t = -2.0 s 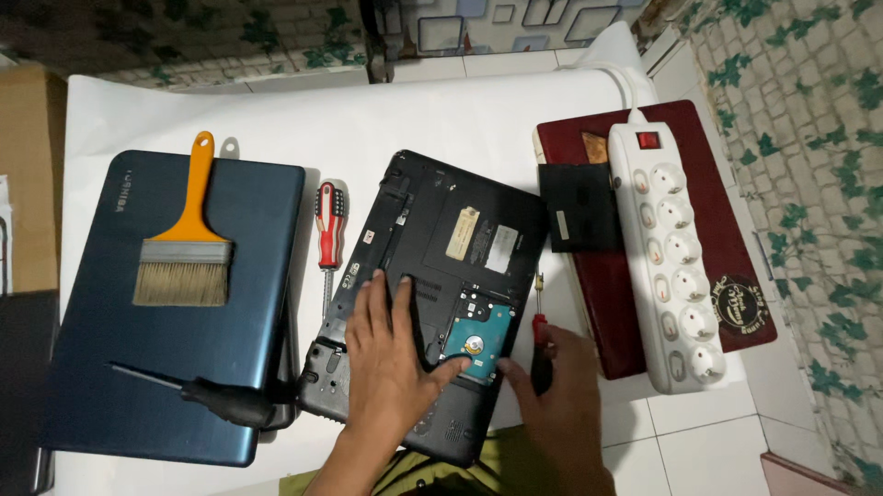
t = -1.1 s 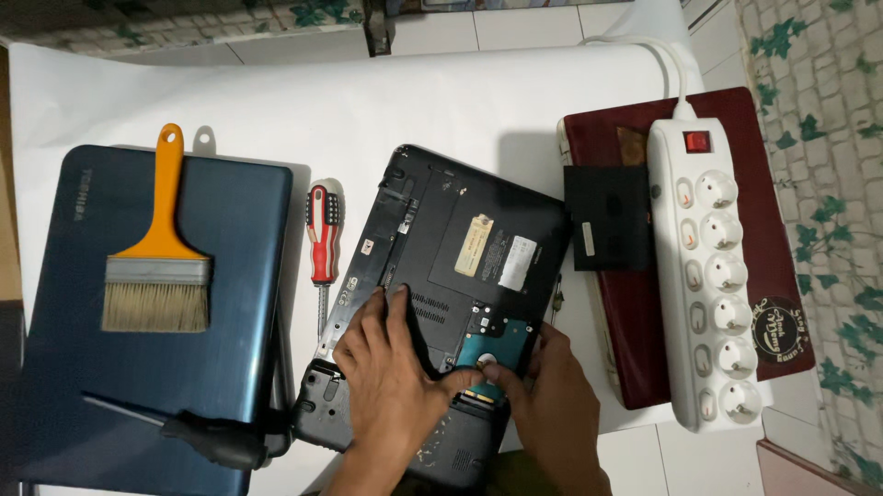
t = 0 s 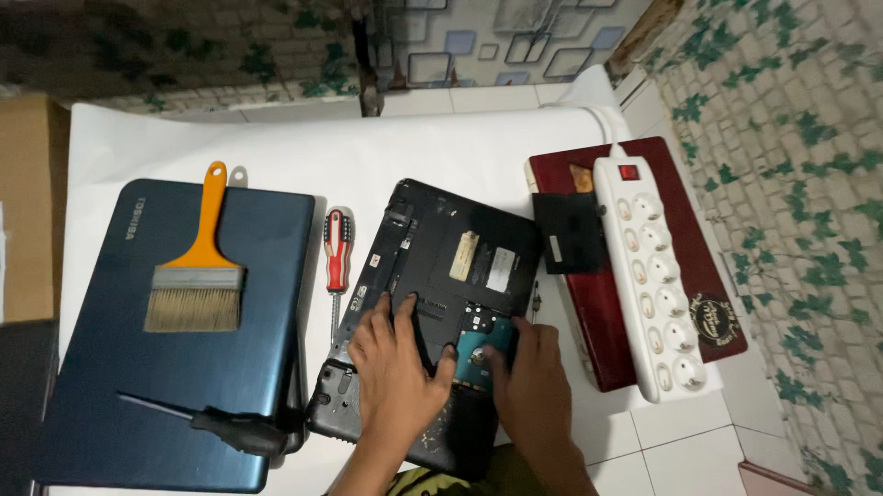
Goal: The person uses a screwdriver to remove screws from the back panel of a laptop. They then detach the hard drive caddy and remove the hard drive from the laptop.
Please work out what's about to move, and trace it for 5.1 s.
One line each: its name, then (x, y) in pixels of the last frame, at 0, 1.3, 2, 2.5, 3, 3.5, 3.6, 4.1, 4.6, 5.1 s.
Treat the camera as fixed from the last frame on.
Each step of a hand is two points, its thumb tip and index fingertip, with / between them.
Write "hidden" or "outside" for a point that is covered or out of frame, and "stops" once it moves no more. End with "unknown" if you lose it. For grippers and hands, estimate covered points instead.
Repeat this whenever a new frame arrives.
2.5-inch laptop hard drive: (483, 347) (473, 351) (481, 353) (481, 352) (482, 352) (480, 352) (481, 350) (490, 342) (479, 364) (167, 404)
left hand: (448, 351)/(409, 298) (455, 359)/(424, 307) (474, 377)/(424, 305) (470, 359)/(421, 307) (454, 357)/(426, 310) (424, 352)/(425, 322) (426, 353)/(426, 320) (462, 378)/(467, 326) (452, 366)/(458, 361) (102, 399)/(115, 382)
right hand: (489, 350)/(517, 320) (493, 336)/(485, 318) (506, 375)/(523, 342) (505, 364)/(510, 323) (502, 402)/(499, 367) (494, 400)/(487, 366) (495, 397)/(487, 376) (520, 387)/(511, 372) (507, 399)/(522, 359) (469, 417)/(461, 401)

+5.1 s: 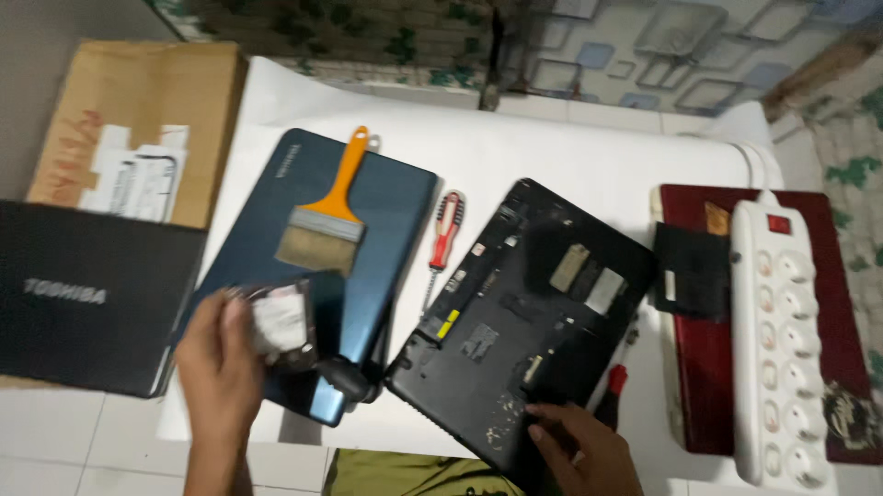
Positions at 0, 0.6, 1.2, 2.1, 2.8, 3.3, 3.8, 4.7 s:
2.5-inch laptop hard drive: (280, 325) (401, 304) (486, 371) (503, 399) stops
left hand: (238, 305)/(247, 294) (389, 263)/(396, 256) (459, 325)/(475, 317) (488, 449)/(480, 391) (487, 449)/(476, 387) (488, 450)/(481, 390) (486, 447)/(490, 417) (487, 446)/(488, 416)
right hand: (535, 427)/(528, 409) (545, 446)/(540, 420) (550, 461)/(542, 433) (531, 462)/(532, 440) (531, 459)/(531, 439) (531, 461)/(532, 439) (531, 457)/(533, 438) (529, 453)/(531, 435)

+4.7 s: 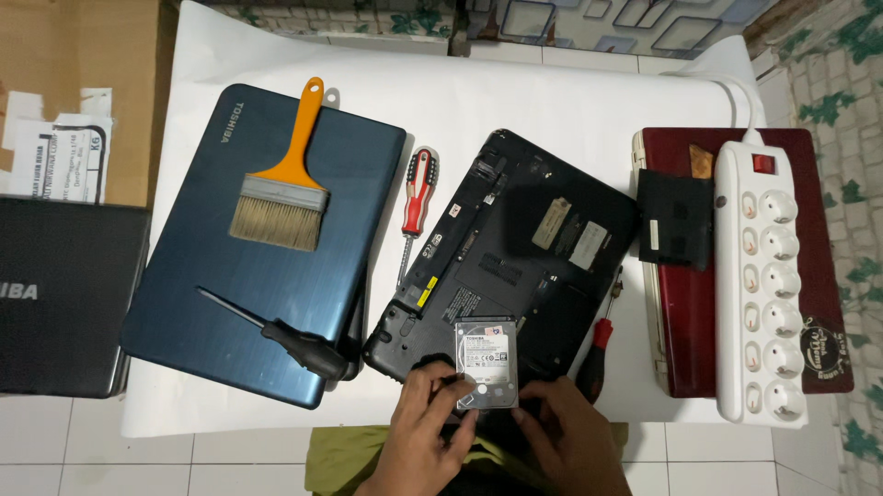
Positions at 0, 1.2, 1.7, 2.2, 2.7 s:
left hand: (474, 412)/(473, 383) (478, 420)/(478, 391) (473, 420)/(471, 396) (469, 417)/(467, 391) (484, 399)/(471, 351)

